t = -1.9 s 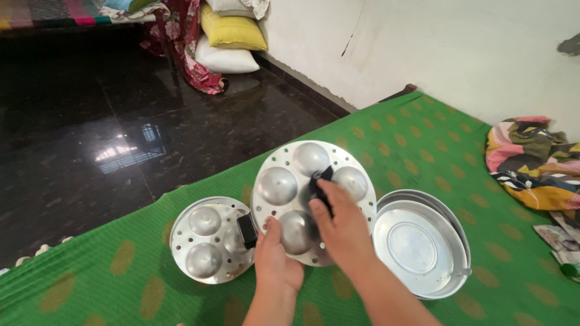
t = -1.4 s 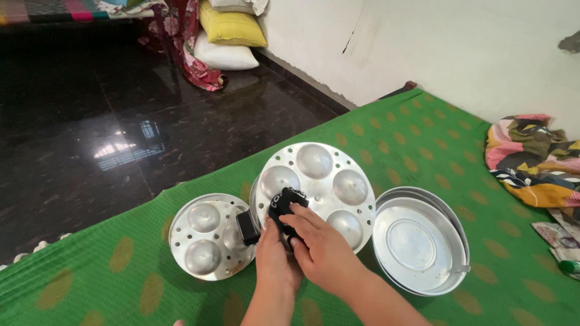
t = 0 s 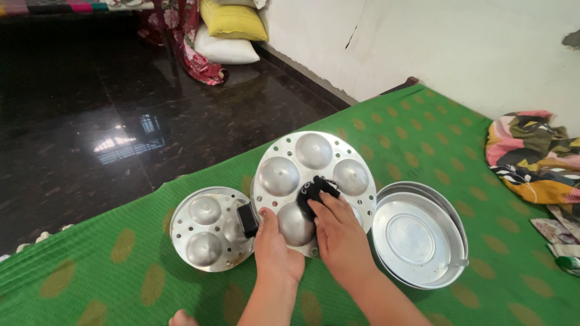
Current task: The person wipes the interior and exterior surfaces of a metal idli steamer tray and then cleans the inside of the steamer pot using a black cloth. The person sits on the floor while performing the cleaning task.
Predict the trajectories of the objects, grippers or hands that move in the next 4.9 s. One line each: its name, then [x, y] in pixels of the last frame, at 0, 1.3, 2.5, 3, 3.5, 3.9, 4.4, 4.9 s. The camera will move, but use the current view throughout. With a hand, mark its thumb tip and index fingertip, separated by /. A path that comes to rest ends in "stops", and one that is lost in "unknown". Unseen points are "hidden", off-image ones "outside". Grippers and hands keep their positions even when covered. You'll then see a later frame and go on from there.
round metal idli tray: [314, 193] [326, 208] [298, 190] [300, 190] [309, 190] [302, 184] [316, 192] [314, 193]
black cloth with white lettering: [317, 194] [344, 150] [333, 197] [310, 207] [278, 212] [301, 209] [306, 179] [305, 194]
left hand: [264, 209]/[279, 199] [280, 209]/[293, 203] [247, 210]/[259, 200] [248, 211]/[262, 202] [255, 214]/[278, 205] [250, 207]/[268, 195] [263, 208]/[279, 197] [261, 209]/[274, 199]
right hand: [319, 221]/[312, 201] [346, 159]/[347, 144] [336, 216]/[334, 199] [313, 230]/[306, 214] [287, 243]/[275, 227] [314, 230]/[303, 215] [315, 198]/[306, 183] [315, 215]/[306, 199]

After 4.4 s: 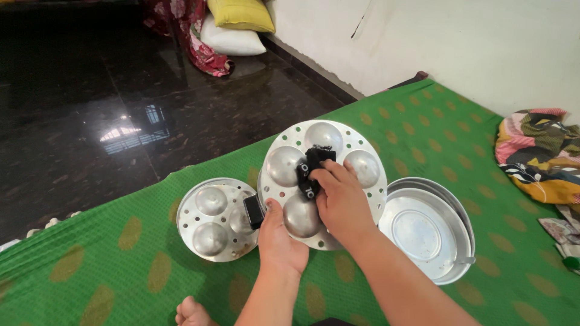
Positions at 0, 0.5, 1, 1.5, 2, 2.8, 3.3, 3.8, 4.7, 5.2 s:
round metal idli tray: [323, 184] [320, 185] [326, 156] [343, 180] [343, 173] [326, 179] [320, 177] [346, 185] [335, 182] [338, 183]
black cloth with white lettering: [314, 170] [312, 185] [332, 180] [360, 236] [354, 239] [385, 174] [300, 193] [304, 170] [313, 198] [315, 198]
left hand: [269, 199]/[286, 189] [267, 200]/[280, 190] [316, 204]/[319, 188] [341, 233]/[355, 198] [321, 227]/[289, 180] [301, 209]/[293, 188] [295, 212]/[289, 189] [314, 212]/[316, 196] [298, 205]/[294, 186] [297, 203]/[279, 180]
right hand: [322, 190]/[314, 174] [322, 206]/[313, 191] [333, 188]/[331, 176] [377, 182]/[378, 163] [390, 190]/[391, 183] [410, 162]/[404, 151] [305, 222]/[303, 199] [315, 192]/[305, 170] [365, 207]/[397, 179] [382, 204]/[383, 190]

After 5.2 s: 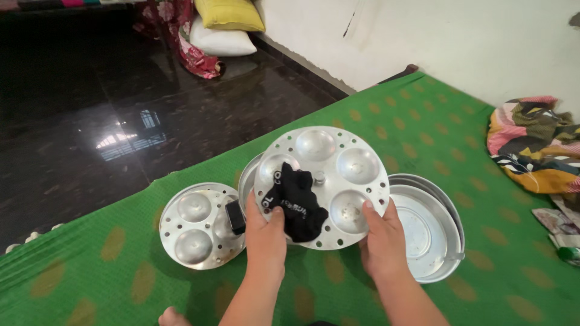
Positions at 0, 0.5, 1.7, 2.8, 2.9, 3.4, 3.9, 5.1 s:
round metal idli tray: [321, 186] [309, 185] [291, 217] [313, 173] [315, 172] [310, 171] [311, 175] [305, 176]
black cloth with white lettering: [297, 202] [298, 188] [301, 176] [298, 183] [304, 184] [337, 199] [317, 189] [302, 185]
left hand: [278, 208]/[261, 185] [323, 223]/[308, 191] [309, 210]/[306, 174] [302, 215]/[302, 186] [311, 222]/[308, 189] [342, 227]/[345, 206] [317, 219]/[317, 192] [289, 206]/[291, 181]
right hand: [366, 205]/[368, 190] [357, 206]/[355, 190] [359, 216]/[335, 208] [359, 198]/[344, 191] [360, 200]/[346, 191] [357, 202]/[336, 198] [358, 202]/[339, 192] [355, 200]/[339, 191]

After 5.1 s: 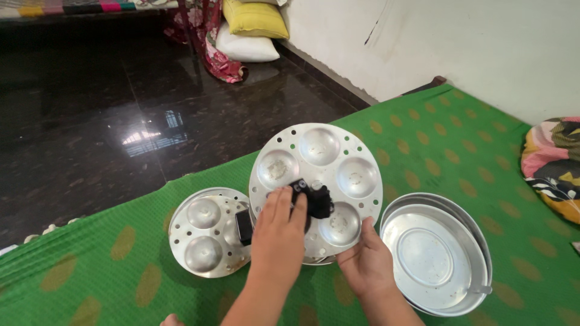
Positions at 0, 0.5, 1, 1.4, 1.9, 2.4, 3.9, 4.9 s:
round metal idli tray: [316, 189] [309, 197] [313, 198] [317, 196] [316, 193] [316, 193] [321, 196] [315, 221]
black cloth with white lettering: [312, 200] [280, 190] [291, 191] [313, 205] [347, 225] [348, 229] [303, 205] [314, 193]
left hand: [297, 221]/[301, 195] [269, 206]/[271, 175] [299, 214]/[283, 183] [318, 228]/[310, 202] [346, 251]/[346, 226] [359, 254]/[348, 245] [309, 223]/[303, 211] [304, 209]/[306, 191]
right hand: [370, 218]/[352, 208] [369, 218]/[350, 211] [372, 218]/[353, 210] [374, 218]/[353, 208] [375, 219]/[349, 213] [377, 219]/[352, 214] [377, 221]/[366, 209] [382, 221]/[364, 211]

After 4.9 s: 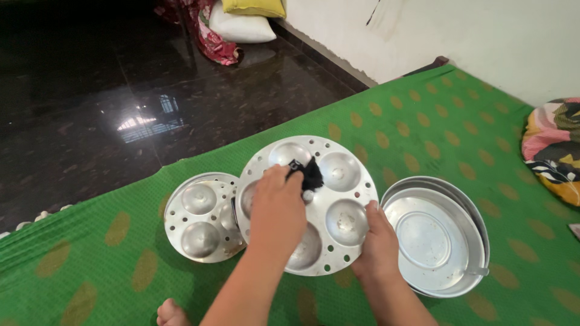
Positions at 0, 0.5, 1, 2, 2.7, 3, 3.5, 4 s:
round metal idli tray: [308, 204] [312, 202] [313, 197] [319, 181] [305, 183] [306, 183] [313, 183] [315, 180]
black cloth with white lettering: [305, 175] [305, 179] [303, 183] [319, 190] [325, 174] [327, 176] [329, 192] [322, 197]
left hand: [296, 191]/[298, 173] [302, 204]/[299, 189] [308, 210]/[304, 198] [330, 219]/[327, 199] [311, 202]/[313, 168] [316, 199]/[317, 171] [323, 209]/[323, 186] [274, 182]/[234, 158]
right hand: [374, 203]/[357, 194] [377, 207]/[364, 197] [376, 205]/[362, 193] [378, 203]/[366, 188] [362, 205]/[349, 189] [366, 202]/[350, 186] [373, 203]/[358, 190] [373, 190]/[363, 181]

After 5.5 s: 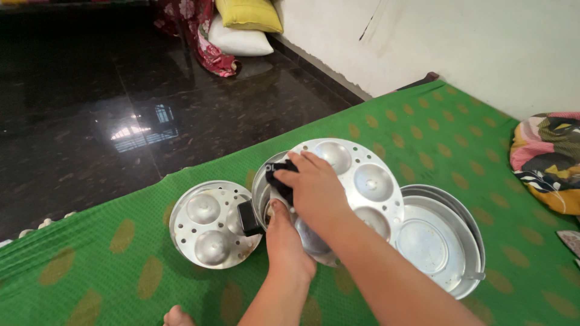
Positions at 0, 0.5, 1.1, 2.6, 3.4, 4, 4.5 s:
round metal idli tray: [339, 201] [317, 197] [299, 187] [327, 169] [312, 170] [307, 173] [300, 168]
black cloth with white lettering: [282, 177] [326, 162] [313, 214] [395, 207] [383, 178] [318, 205] [339, 203]
left hand: [273, 200]/[292, 187] [260, 198]/[269, 199] [240, 201]/[252, 192] [282, 186]/[278, 176] [256, 193]/[261, 190] [255, 196]/[262, 191] [251, 196]/[256, 190]
right hand: [293, 186]/[279, 172] [343, 165]/[326, 150] [325, 229]/[319, 200] [377, 201]/[366, 193] [371, 189]/[392, 169] [320, 233]/[314, 201] [346, 224]/[341, 200]

